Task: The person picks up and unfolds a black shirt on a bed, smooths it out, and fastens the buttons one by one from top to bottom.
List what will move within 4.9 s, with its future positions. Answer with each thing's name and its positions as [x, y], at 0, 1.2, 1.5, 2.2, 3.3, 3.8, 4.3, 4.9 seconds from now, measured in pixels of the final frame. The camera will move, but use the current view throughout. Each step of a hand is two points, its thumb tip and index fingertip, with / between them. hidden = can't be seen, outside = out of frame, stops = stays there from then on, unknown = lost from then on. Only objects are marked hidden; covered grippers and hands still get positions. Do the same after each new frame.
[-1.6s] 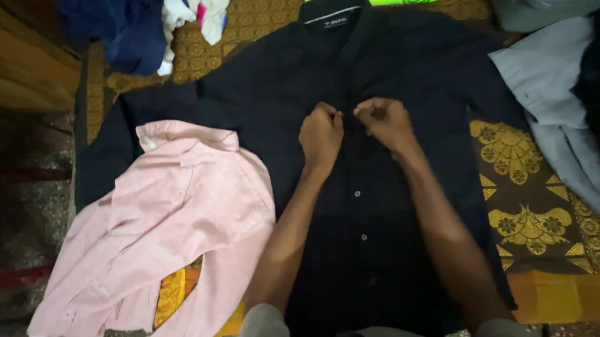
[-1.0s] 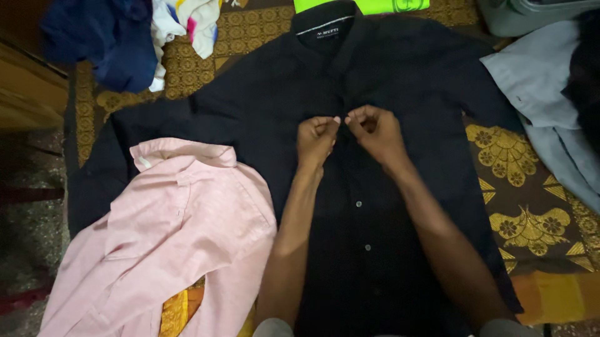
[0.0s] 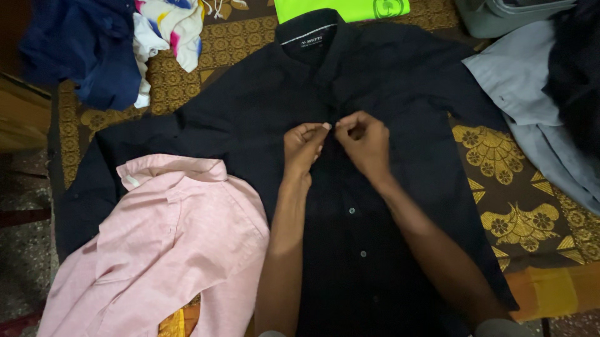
right hand: [339, 125]/[340, 123] [333, 130]/[331, 122] [331, 129]/[331, 123] [332, 130]/[328, 120] [333, 131]/[332, 113] [330, 130]/[334, 114] [327, 131]/[333, 124] [329, 131]/[334, 126]

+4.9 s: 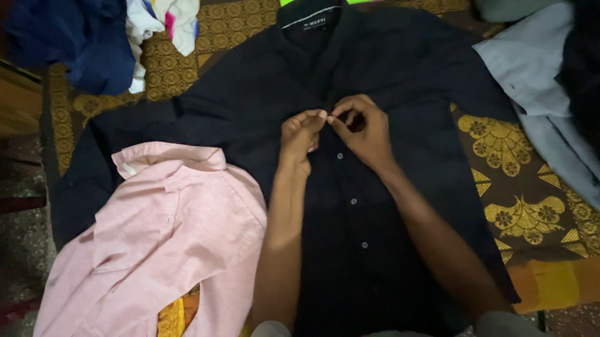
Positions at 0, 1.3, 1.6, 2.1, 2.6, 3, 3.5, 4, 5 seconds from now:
left hand: [324, 115]/[326, 115] [323, 113]/[324, 115] [328, 116]/[327, 117] [322, 107]/[318, 105] [288, 34]/[281, 26] [298, 78]/[298, 73] [311, 85]/[309, 77] [315, 81]/[310, 84] [316, 75]/[318, 77]
right hand: [330, 120]/[336, 114] [330, 120]/[330, 116] [339, 107]/[336, 103] [337, 59]/[321, 41] [355, 12]/outside [326, 79]/[327, 77] [331, 87]/[335, 81] [331, 80]/[331, 79] [323, 78]/[324, 71]

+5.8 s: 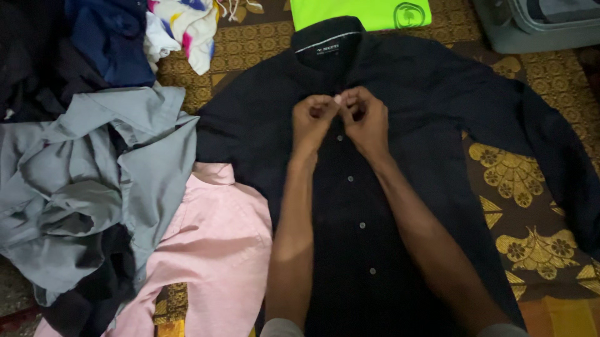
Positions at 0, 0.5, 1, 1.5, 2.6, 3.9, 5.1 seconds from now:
left hand: [337, 101]/[337, 103] [329, 103]/[330, 103] [328, 104]/[325, 106] [315, 105]/[323, 73] [324, 57]/[316, 57] [331, 79]/[327, 83] [334, 87]/[330, 78]
right hand: [337, 103]/[339, 99] [336, 106]/[338, 104] [345, 102]/[347, 92] [350, 106]/[350, 67] [339, 66]/[340, 59] [331, 82]/[341, 77] [335, 81]/[339, 72]

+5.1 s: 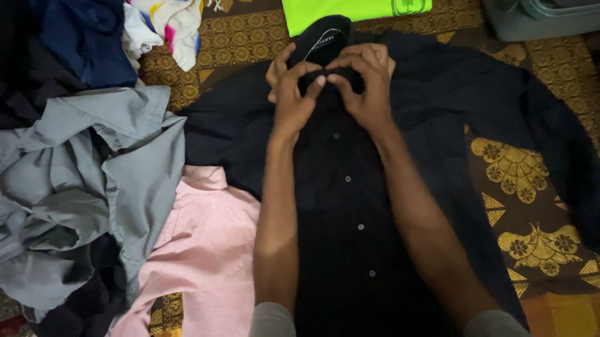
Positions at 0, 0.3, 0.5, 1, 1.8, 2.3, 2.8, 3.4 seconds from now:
left hand: [327, 83]/[322, 74] [325, 82]/[321, 76] [326, 84]/[322, 80] [328, 87]/[322, 80] [323, 83]/[319, 74] [320, 85]/[320, 77] [324, 83]/[319, 77] [312, 67]/[306, 51]
right hand: [328, 77]/[332, 68] [332, 73]/[334, 67] [331, 76]/[333, 68] [332, 74]/[331, 68] [327, 76]/[328, 66] [334, 77]/[330, 70] [329, 76]/[332, 62] [347, 60]/[345, 45]

